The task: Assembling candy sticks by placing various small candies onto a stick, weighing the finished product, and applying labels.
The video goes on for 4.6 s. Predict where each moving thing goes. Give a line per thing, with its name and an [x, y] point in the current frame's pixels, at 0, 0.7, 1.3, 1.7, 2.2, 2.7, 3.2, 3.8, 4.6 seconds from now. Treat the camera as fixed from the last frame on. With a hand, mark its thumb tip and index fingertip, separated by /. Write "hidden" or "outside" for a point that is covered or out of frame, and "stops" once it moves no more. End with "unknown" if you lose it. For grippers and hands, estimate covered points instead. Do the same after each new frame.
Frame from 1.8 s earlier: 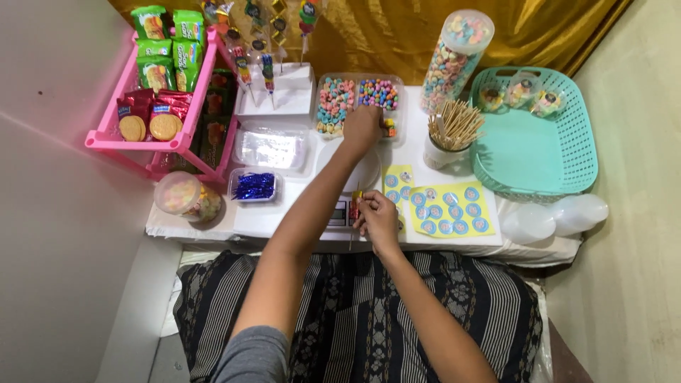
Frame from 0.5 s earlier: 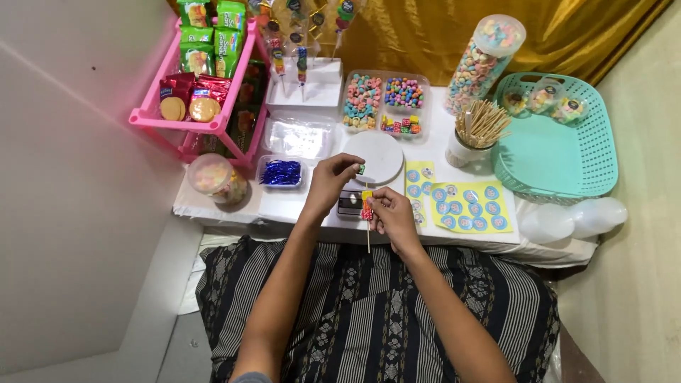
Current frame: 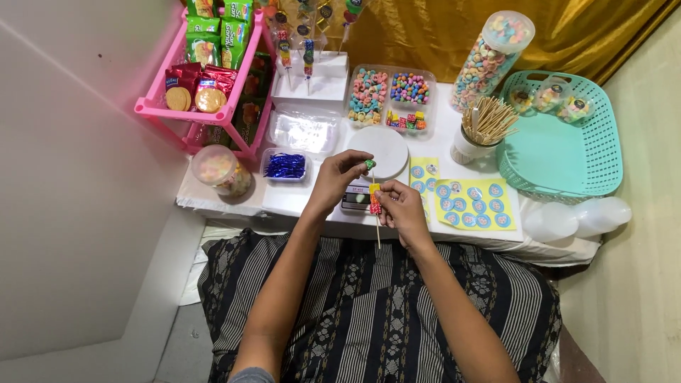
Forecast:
wooden skewer with colorful cube candies: [376, 207] [378, 208] [380, 207] [381, 208] [385, 204] [388, 198] [387, 189] [387, 185] [386, 174]
green cube candy: [369, 164] [372, 164] [375, 165] [376, 168] [383, 176] [384, 172] [377, 165] [373, 165] [365, 163]
left hand: [367, 167]/[373, 155] [370, 168]/[375, 156] [371, 167]/[376, 160] [373, 169]/[377, 161] [382, 178]/[385, 169] [382, 182]/[385, 167] [381, 177]/[377, 160] [381, 180]/[372, 159] [366, 175]/[365, 162]
right hand: [378, 192]/[374, 193] [377, 192]/[376, 193] [380, 190]/[378, 192] [380, 190]/[379, 193] [386, 189]/[385, 189] [392, 184]/[388, 183] [387, 191]/[390, 182] [388, 191]/[390, 182] [400, 180]/[392, 177]

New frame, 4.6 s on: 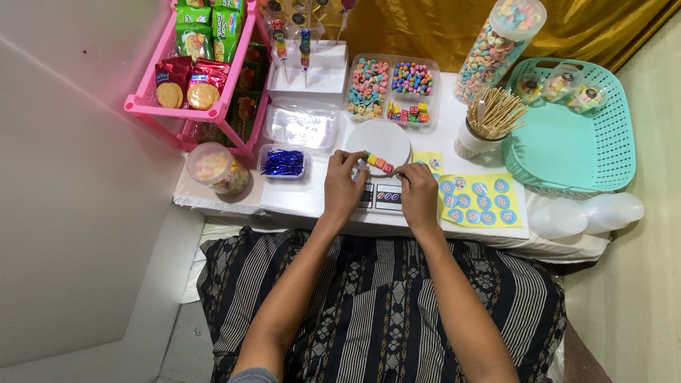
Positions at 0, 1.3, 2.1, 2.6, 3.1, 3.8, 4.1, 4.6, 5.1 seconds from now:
small clear plastic bag: hidden hidden [300, 116] [319, 130] [378, 172] [383, 188] [374, 186] stops
left hand: [366, 169]/[365, 155] [327, 144]/[325, 130] [294, 115]/[294, 110] [338, 131]/[330, 128] [369, 179]/[365, 176] [382, 182]/[380, 180] [363, 181]/[363, 182] [359, 186]/[353, 186] [358, 176]/[358, 180]
right hand: [402, 174]/[393, 171] [396, 169]/[399, 156] [412, 162]/[412, 154] [400, 159]/[402, 148] [391, 167]/[395, 167] [373, 178]/[389, 188] [377, 179]/[381, 188] [386, 186]/[382, 181] [381, 187]/[385, 182]

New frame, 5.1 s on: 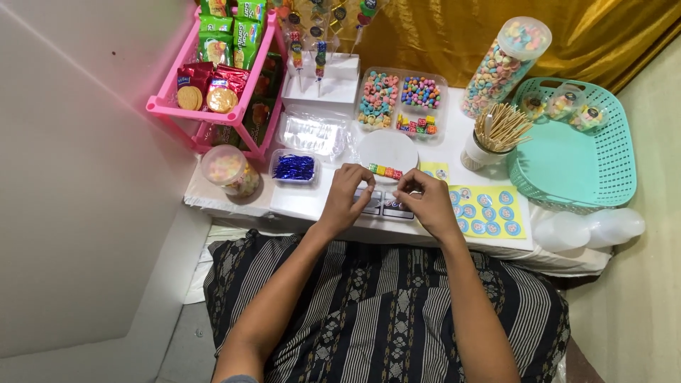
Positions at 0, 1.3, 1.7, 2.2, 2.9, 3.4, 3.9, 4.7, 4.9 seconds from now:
small clear plastic bag: [384, 193] [381, 198] [380, 199] [374, 194] [351, 177] [325, 148] [334, 143] [362, 166] [361, 167]
left hand: [372, 183]/[373, 187] [389, 208]/[387, 175] [389, 216]/[388, 183] [375, 202]/[374, 181] [362, 185]/[349, 172] [331, 152]/[317, 146] [339, 149]/[323, 143] [368, 187]/[347, 163] [368, 191]/[348, 164]
right hand: [394, 195]/[398, 190] [386, 211]/[382, 193] [385, 200]/[382, 204] [391, 189]/[382, 191] [420, 165]/[407, 176] [420, 163]/[407, 175] [421, 165]/[409, 176] [413, 187]/[415, 175] [416, 184]/[417, 176]

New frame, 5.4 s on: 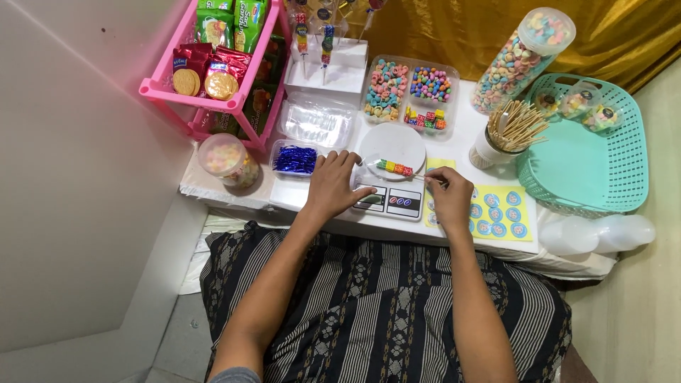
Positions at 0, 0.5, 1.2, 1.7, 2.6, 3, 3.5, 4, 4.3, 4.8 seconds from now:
small clear plastic bag: [367, 167] [368, 169] [372, 173] [381, 178] [400, 172] [382, 164] stops
left hand: [375, 190]/[358, 165] [368, 188]/[356, 166] [371, 189]/[361, 167] [381, 191]/[373, 165] [411, 194]/[421, 154] [369, 177]/[355, 150] [357, 171]/[356, 155] [363, 174]/[368, 158] [365, 176]/[369, 157] [359, 168]/[362, 161]

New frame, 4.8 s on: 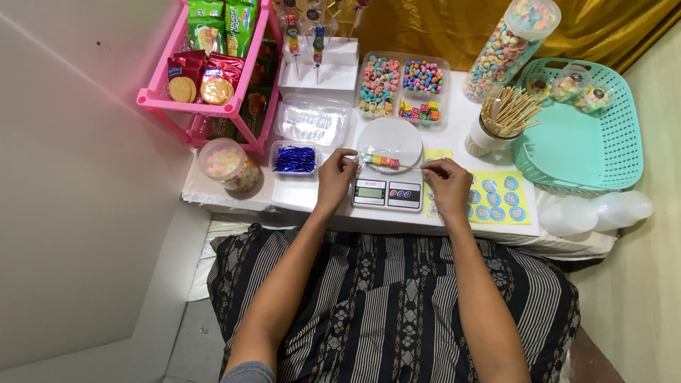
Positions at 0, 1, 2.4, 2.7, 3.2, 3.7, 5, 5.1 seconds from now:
left hand: [355, 163]/[357, 156] [366, 173]/[363, 154] [370, 165]/[364, 160] [362, 161]/[355, 145] [369, 168]/[371, 157] [371, 169]/[371, 161] [372, 171]/[373, 159] [376, 172]/[377, 157]

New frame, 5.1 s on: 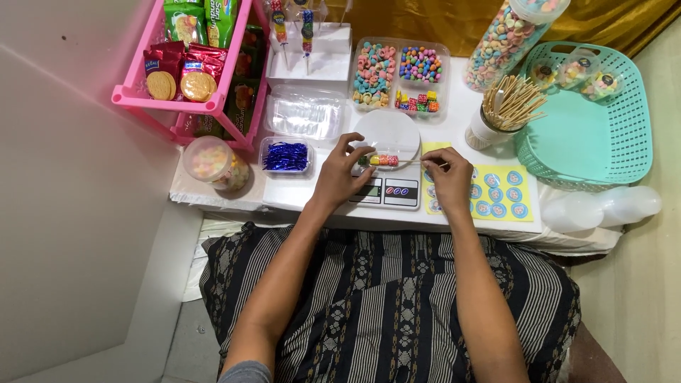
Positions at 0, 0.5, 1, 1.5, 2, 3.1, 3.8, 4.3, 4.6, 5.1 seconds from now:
left hand: [372, 167]/[373, 152] [375, 166]/[372, 157] [372, 165]/[373, 152] [365, 162]/[368, 152] [385, 163]/[386, 148] [384, 162]/[386, 156] [390, 165]/[392, 159] [364, 169]/[374, 140] [351, 162]/[347, 135] [353, 161]/[348, 143]

